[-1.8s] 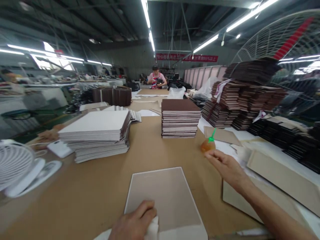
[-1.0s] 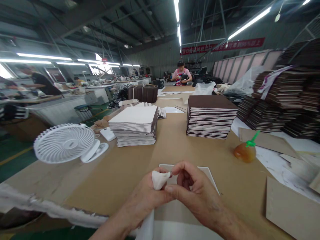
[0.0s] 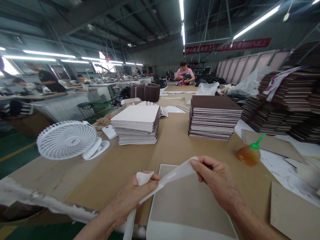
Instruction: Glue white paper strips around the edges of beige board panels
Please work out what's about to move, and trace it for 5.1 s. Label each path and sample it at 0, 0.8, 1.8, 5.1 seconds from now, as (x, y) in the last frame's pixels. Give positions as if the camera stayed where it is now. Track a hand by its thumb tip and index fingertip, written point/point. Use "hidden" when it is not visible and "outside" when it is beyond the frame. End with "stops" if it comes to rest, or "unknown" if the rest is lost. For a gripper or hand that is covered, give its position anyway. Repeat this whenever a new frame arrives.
bunch of white paper strips: (142, 180) (129, 173) (155, 167) (157, 170)
single white paper strip: (171, 176) (171, 166) (185, 172) (183, 171)
left hand: (158, 181)/(157, 181) (145, 171)/(142, 174) (164, 166)/(163, 171) (166, 169)/(163, 170)
right hand: (193, 159)/(192, 167) (198, 154)/(197, 162) (206, 170)/(209, 169) (206, 172)/(208, 177)

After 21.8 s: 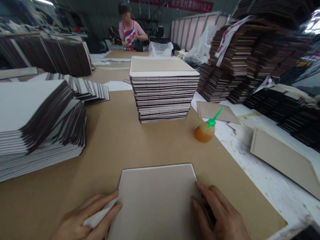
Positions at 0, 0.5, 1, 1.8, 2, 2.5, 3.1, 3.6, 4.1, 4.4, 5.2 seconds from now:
amber glue bottle with green nozzle: (205, 132) (205, 132) (205, 132) (205, 132) (205, 132) (205, 132) (208, 137) (192, 165) (153, 168) (148, 167) (135, 162)
bunch of white paper strips: hidden (102, 213) (106, 216) outside outside outside outside outside outside outside outside
thin beige board sheet: (158, 208) (159, 208) (155, 217) (159, 216) stops

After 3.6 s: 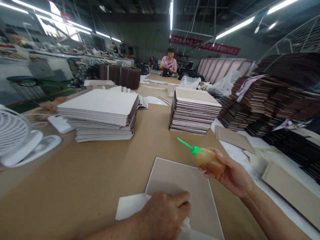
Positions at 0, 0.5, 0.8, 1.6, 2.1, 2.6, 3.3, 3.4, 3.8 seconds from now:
amber glue bottle with green nozzle: (210, 161) (184, 155) (181, 154) (176, 148) (175, 148) (171, 145) (184, 148) (182, 147) (169, 144)
right hand: (216, 153)/(205, 151) (181, 156)/(183, 149) (178, 154)/(180, 150) (173, 148)/(178, 146) (174, 148)/(177, 146) (172, 146)/(173, 143) (186, 149)/(187, 146) (184, 148)/(185, 145) (170, 145)/(171, 141)

